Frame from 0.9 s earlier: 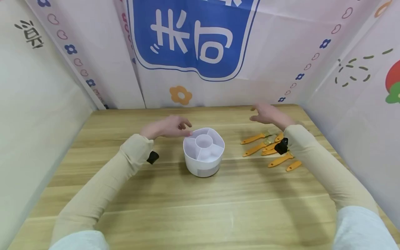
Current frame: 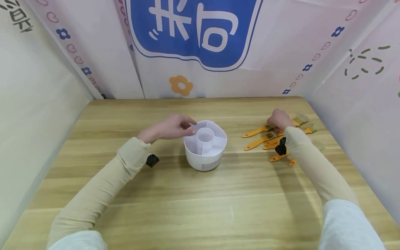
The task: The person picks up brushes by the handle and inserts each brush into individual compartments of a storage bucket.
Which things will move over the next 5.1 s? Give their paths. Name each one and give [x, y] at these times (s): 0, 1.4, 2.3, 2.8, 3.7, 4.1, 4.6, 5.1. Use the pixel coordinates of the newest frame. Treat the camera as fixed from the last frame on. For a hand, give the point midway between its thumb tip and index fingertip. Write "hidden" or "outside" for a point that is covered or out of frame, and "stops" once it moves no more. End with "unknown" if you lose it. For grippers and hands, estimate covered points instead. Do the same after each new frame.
orange-handled paintbrush: [260, 131] [263, 125] [260, 125] [260, 124] [262, 122] [259, 122] [255, 121] [252, 121]
right hand: [266, 123] [259, 115] [259, 109] [261, 108] [264, 106] [260, 105] [256, 104] [252, 103]

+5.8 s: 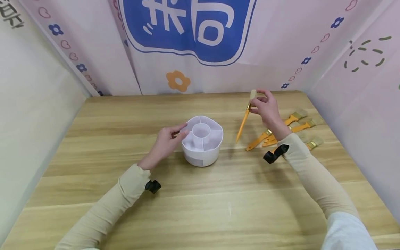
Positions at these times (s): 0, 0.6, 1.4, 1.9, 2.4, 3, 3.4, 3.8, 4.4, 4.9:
orange-handled paintbrush: [246, 115] [243, 114] [236, 113] [230, 112] [221, 115] [212, 126] [209, 130] [208, 133] [206, 137] [205, 138]
right hand: [247, 95] [243, 93] [236, 90] [232, 88] [222, 93] [211, 107] [205, 115] [203, 120] [199, 127] [196, 131]

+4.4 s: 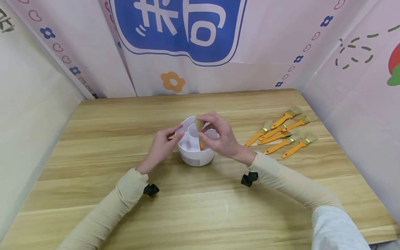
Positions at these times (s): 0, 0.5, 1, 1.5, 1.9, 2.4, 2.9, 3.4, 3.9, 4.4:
right hand: [193, 127] [190, 131] [190, 134] [194, 132] [198, 130] [242, 102] [274, 103] [285, 107] stops

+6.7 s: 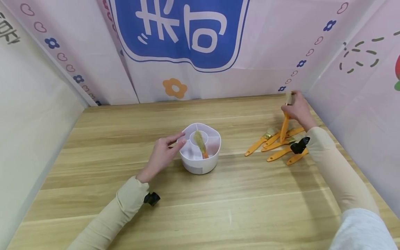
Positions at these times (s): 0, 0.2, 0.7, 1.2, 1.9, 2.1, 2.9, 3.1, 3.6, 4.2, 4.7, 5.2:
orange-handled paintbrush: [287, 117] [285, 115] [285, 110] [283, 108] [273, 107] [271, 108] [260, 112] [257, 114] [251, 116] [245, 121] [242, 122] [237, 123]
right hand: [282, 99] [282, 97] [284, 93] [283, 92] [272, 92] [269, 92] [256, 96] [253, 98] [246, 102] [241, 107] [237, 109] [232, 110]

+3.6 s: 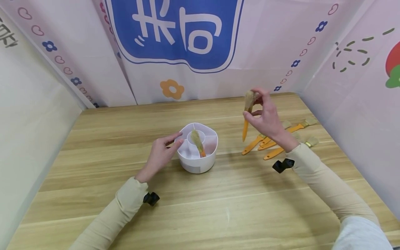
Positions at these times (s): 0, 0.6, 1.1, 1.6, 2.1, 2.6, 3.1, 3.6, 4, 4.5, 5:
orange-handled paintbrush: [247, 115] [241, 119] [238, 121] [233, 122] [226, 121] [219, 120] [207, 133] [202, 138] [201, 139] [202, 140] [198, 139]
right hand: [242, 101] [236, 107] [233, 108] [228, 109] [221, 108] [215, 108] [202, 123] [197, 135] [195, 137] [196, 137] [213, 123]

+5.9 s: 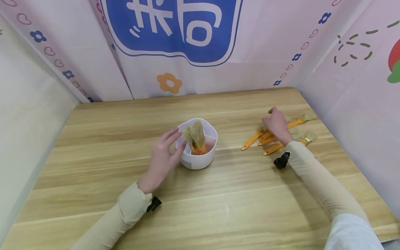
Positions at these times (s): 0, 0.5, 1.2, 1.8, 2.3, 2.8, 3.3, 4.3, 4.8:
orange-handled paintbrush: [258, 135] [258, 135] [259, 136] [256, 134] [254, 133] [254, 131] [252, 128] [252, 127] [243, 121]
right hand: [261, 115] [264, 118] [258, 120] [255, 119] [255, 119] [255, 119] [252, 112] [248, 103] [242, 101]

